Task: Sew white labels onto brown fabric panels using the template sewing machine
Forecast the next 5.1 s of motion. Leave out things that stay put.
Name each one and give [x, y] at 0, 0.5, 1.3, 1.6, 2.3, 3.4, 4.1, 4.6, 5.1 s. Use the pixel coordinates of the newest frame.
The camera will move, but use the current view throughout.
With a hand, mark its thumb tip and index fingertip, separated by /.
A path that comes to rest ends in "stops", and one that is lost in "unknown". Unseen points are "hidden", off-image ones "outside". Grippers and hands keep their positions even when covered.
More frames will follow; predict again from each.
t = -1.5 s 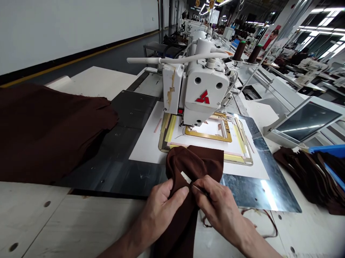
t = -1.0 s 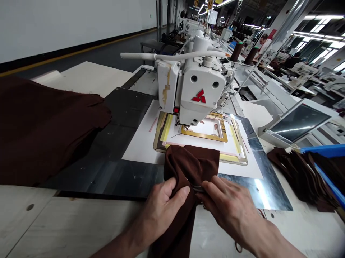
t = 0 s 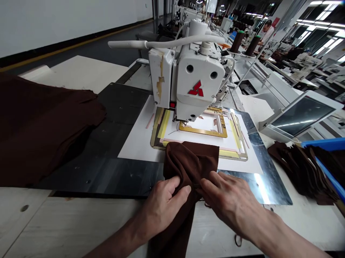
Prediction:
brown fabric panel with white label: [186, 190] [187, 190] [187, 191] [187, 191] [187, 191] [162, 203] [146, 226] [121, 237] [103, 239]
metal thread snips: [199, 188] [200, 189] [204, 191] [201, 190] [204, 197] [155, 228] [156, 216] [123, 215] [95, 253]
left hand: [187, 186]/[173, 198] [188, 189]/[172, 200] [188, 189]/[176, 199] [189, 189]/[173, 198] [188, 188]/[174, 198] [138, 207]/[140, 215] [103, 235]/outside outside outside
right hand: [208, 190]/[208, 196] [204, 190]/[210, 196] [205, 194]/[211, 199] [203, 192]/[209, 197] [204, 203]/[209, 202] [161, 226]/[149, 209] [162, 215]/[154, 197] [130, 211]/[121, 195] [86, 255]/[80, 255]

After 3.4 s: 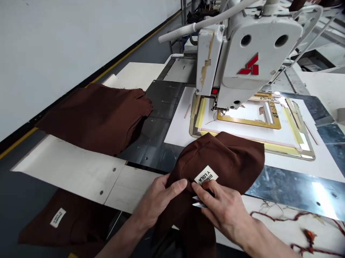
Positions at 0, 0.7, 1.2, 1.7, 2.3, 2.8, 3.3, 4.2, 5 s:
brown fabric panel with white label: [205, 183] [192, 198] [172, 201] [160, 198] [169, 199] [173, 189] [179, 188] [182, 188] [180, 190]
metal thread snips: [199, 202] [199, 193] [172, 186] [158, 206] [174, 215] [193, 217] [208, 209] [208, 206] [208, 203]
left hand: [185, 181]/[186, 188] [163, 195]/[152, 214] [151, 214]/[154, 221] [143, 228]/[149, 228] [158, 227]/[158, 244] [177, 217]/[181, 235] [191, 217]/[196, 235] [194, 212]/[188, 239] [188, 206]/[184, 228]
right hand: [204, 202]/[193, 185] [204, 193]/[196, 177] [177, 184]/[169, 169] [153, 205]/[149, 204] [167, 222]/[171, 229] [188, 219]/[185, 220] [206, 211]/[202, 214] [208, 211]/[203, 212] [194, 205]/[195, 204]

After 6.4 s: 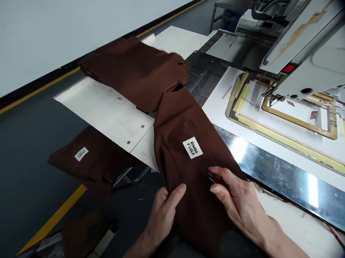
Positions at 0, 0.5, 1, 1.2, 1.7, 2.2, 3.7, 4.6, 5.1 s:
brown fabric panel with white label: [195, 165] [196, 165] [196, 165] [196, 165] [196, 163] [198, 162] [222, 150] [285, 140] [220, 166]
metal thread snips: [217, 181] [202, 189] [197, 188] [197, 188] [197, 186] [200, 187] [305, 101] hidden [242, 132]
left hand: [180, 186]/[175, 198] [185, 188]/[171, 207] [186, 188]/[174, 207] [186, 187]/[175, 207] [187, 185]/[177, 204] [188, 188]/[184, 204] [213, 185]/[209, 179] [235, 175]/[223, 172] [164, 209]/[164, 219]
right hand: [213, 186]/[209, 170] [202, 195]/[201, 192] [199, 192]/[200, 194] [199, 192]/[201, 196] [199, 192]/[203, 199] [202, 192]/[206, 198] [278, 106]/[284, 110] unknown

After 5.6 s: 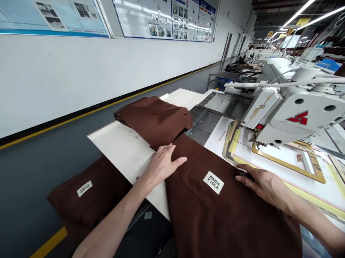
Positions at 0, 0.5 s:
brown fabric panel with white label: [221, 201] [213, 203]
metal thread snips: [244, 173] [266, 178]
left hand: [184, 157]/[176, 146] [164, 163]/[158, 170]
right hand: [241, 175]/[238, 168] [251, 181]/[250, 176]

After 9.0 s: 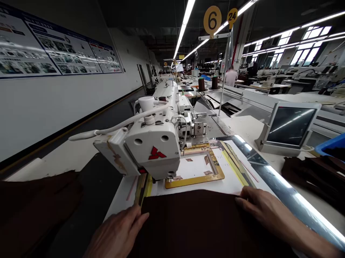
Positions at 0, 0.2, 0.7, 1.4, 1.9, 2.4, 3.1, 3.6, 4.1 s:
plain brown fabric panel: [194, 226] [198, 217] [192, 208] [191, 179] [192, 188] [191, 174] [185, 186] outside [168, 222]
left hand: [146, 213]/[137, 222] [151, 205]/[141, 215] unknown
right hand: [238, 197]/[242, 203] [231, 179]/[236, 186] [222, 163]/[226, 167] [232, 204]/[225, 191] [234, 203]/[223, 197] [226, 187]/[217, 176] [234, 198]/[226, 184] [237, 214]/[232, 187] [239, 220]/[234, 208]

